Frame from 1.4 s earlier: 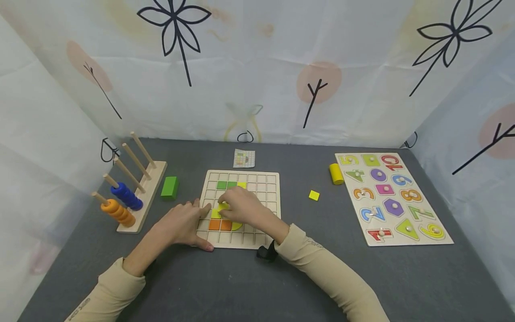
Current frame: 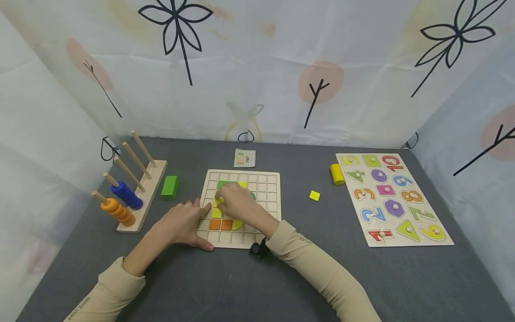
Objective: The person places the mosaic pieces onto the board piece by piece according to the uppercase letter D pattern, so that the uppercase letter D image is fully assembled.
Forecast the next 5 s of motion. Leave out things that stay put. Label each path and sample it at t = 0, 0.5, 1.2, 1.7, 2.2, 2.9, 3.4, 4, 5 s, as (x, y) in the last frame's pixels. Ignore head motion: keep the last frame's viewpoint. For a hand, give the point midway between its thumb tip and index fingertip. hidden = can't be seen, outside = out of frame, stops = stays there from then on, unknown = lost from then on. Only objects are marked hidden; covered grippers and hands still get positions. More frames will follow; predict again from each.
yellow square mosaic tile: (315, 195) (315, 195) hidden hidden (315, 195) (314, 195) (299, 190) (268, 190) (223, 194)
right hand: (215, 203) (226, 197) (274, 185) (303, 190) (310, 196) (310, 196) (295, 193) (262, 192) (218, 196)

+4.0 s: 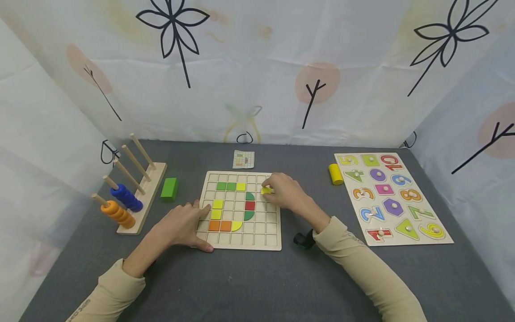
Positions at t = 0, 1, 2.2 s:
yellow square mosaic tile: (266, 191) (221, 195) (220, 194)
right hand: (261, 192) (217, 197) (218, 195)

